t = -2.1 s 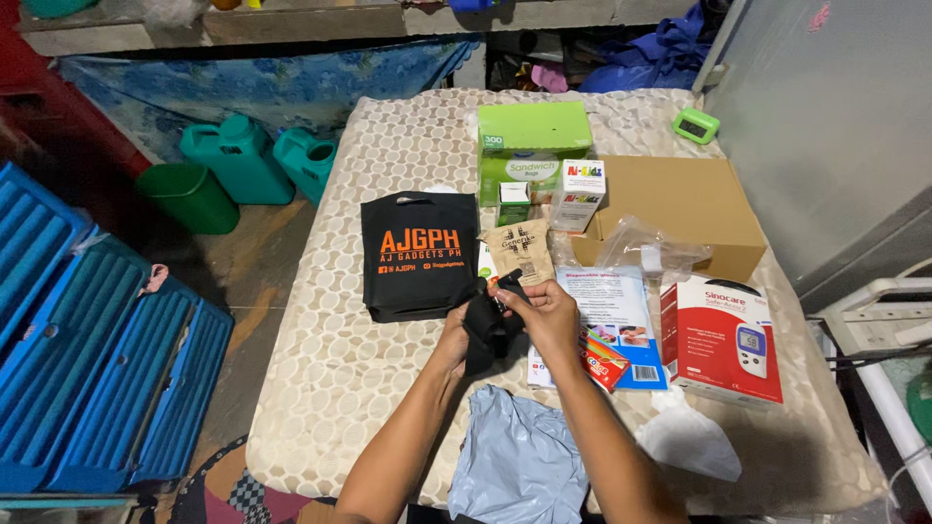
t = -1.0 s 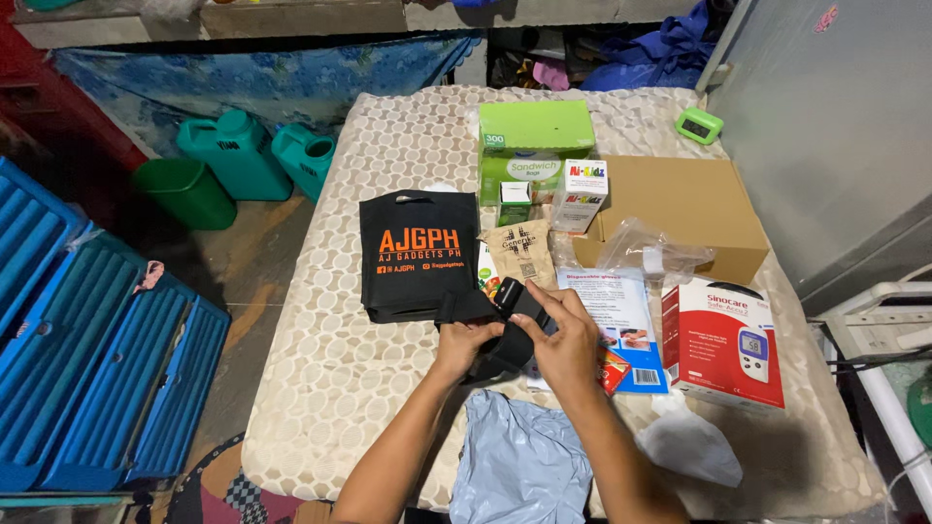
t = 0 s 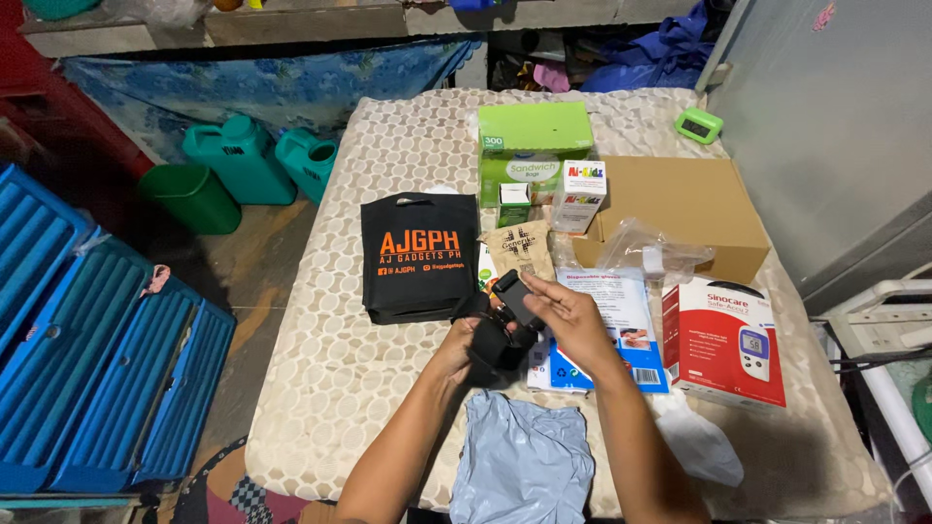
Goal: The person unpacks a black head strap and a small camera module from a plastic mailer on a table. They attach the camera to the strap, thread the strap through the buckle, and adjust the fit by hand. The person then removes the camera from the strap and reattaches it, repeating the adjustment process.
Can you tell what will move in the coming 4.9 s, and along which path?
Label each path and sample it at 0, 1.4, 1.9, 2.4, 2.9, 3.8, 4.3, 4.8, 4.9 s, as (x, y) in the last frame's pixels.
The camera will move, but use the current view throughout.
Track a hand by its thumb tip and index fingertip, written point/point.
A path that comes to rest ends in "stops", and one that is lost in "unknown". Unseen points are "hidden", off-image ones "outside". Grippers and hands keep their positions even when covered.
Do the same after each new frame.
small black camera clamp module: (517, 295) (531, 282) (522, 290) (526, 292) (524, 293) (517, 281) (499, 297) (486, 286) (487, 283)
left hand: (497, 326)/(505, 309) (493, 335)/(510, 324) (504, 308)/(511, 297) (514, 314)/(513, 309) (514, 311)/(508, 309) (509, 308)/(511, 303) (490, 320)/(492, 311) (482, 310)/(486, 303) (484, 309)/(488, 302)
right hand: (527, 305)/(525, 274) (538, 305)/(531, 257) (531, 313)/(524, 270) (527, 308)/(528, 272) (525, 308)/(529, 279) (532, 297)/(527, 262) (545, 336)/(546, 310) (548, 320)/(545, 307) (553, 318)/(550, 303)

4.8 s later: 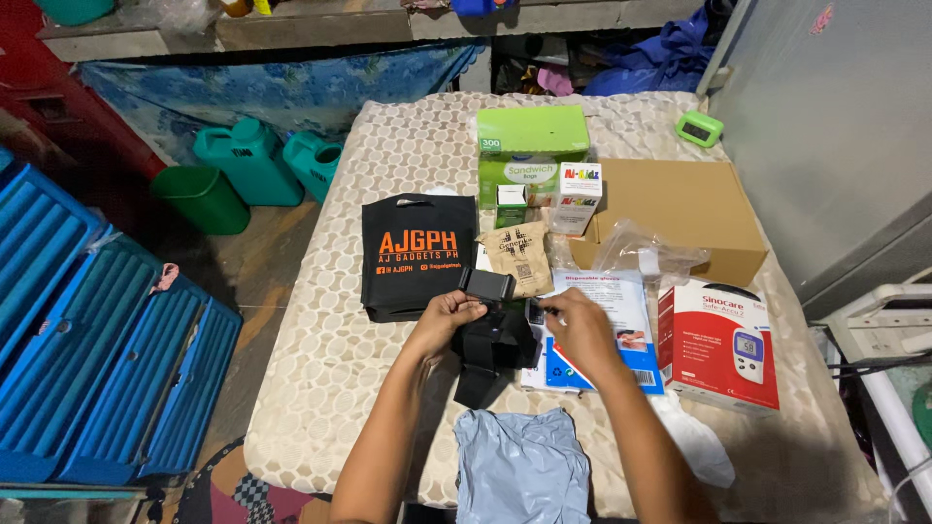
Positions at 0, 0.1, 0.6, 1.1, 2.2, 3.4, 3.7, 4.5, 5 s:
black head strap: (491, 345) (492, 343) (498, 347) (501, 345) (504, 348) (506, 347) (506, 347) stops
small black camera clamp module: (488, 285) (488, 282) (504, 281) (508, 280) (517, 283) (517, 279) (516, 282) (523, 285) (535, 285)
black thumb screw: (548, 309) (557, 304) (549, 300) (551, 301) (552, 302) (552, 300) (553, 298) (560, 301) (569, 303)
left hand: (483, 309)/(487, 302) (485, 308)/(489, 301) (499, 308)/(503, 302) (503, 307)/(507, 300) (508, 306)/(512, 301) (510, 299)/(518, 302) (510, 296)/(509, 305) (515, 311)/(519, 302) (525, 306)/(516, 296)
right hand: (548, 319)/(546, 306) (553, 316)/(550, 301) (549, 314)/(545, 297) (551, 313)/(550, 298) (560, 304)/(558, 295) (557, 312)/(554, 293) (562, 312)/(556, 299) stops

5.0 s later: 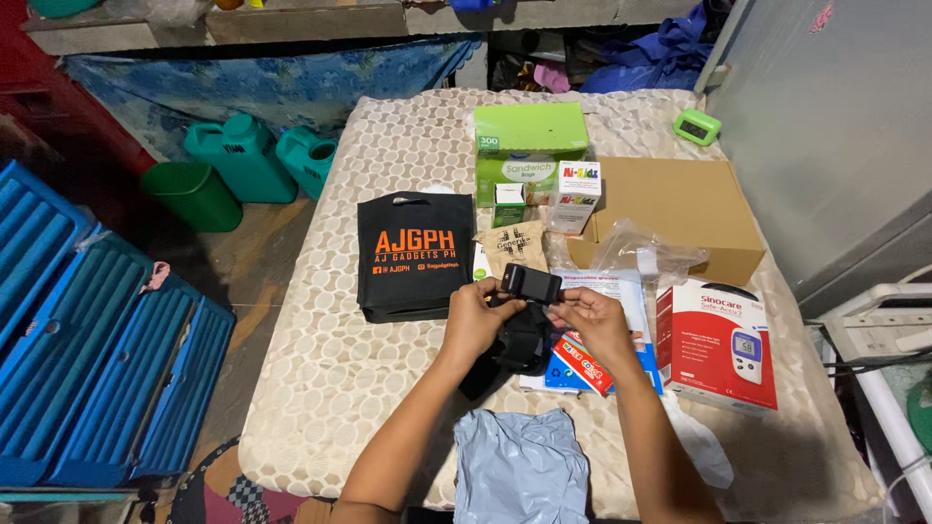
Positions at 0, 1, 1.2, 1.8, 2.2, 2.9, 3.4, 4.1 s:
small black camera clamp module: (532, 284) (510, 276) (508, 276) (505, 285) (498, 295) (505, 311) (515, 317) (507, 334)
black thumb screw: (565, 301) (546, 301) (545, 302) (540, 305) (544, 307) (548, 321) (561, 331) (550, 336)
left hand: (522, 305)/(512, 294) (508, 297)/(513, 298) (507, 295)/(515, 297) (503, 304)/(517, 296) (512, 308)/(520, 290) (503, 339)/(515, 302) (515, 374)/(527, 307) (514, 372)/(529, 329)
right hand: (560, 307)/(556, 297) (548, 319)/(543, 305) (546, 313)/(550, 290) (547, 319)/(540, 302) (544, 322)/(544, 301) (555, 340)/(556, 326) (570, 347)/(572, 327) (563, 350)/(562, 337)

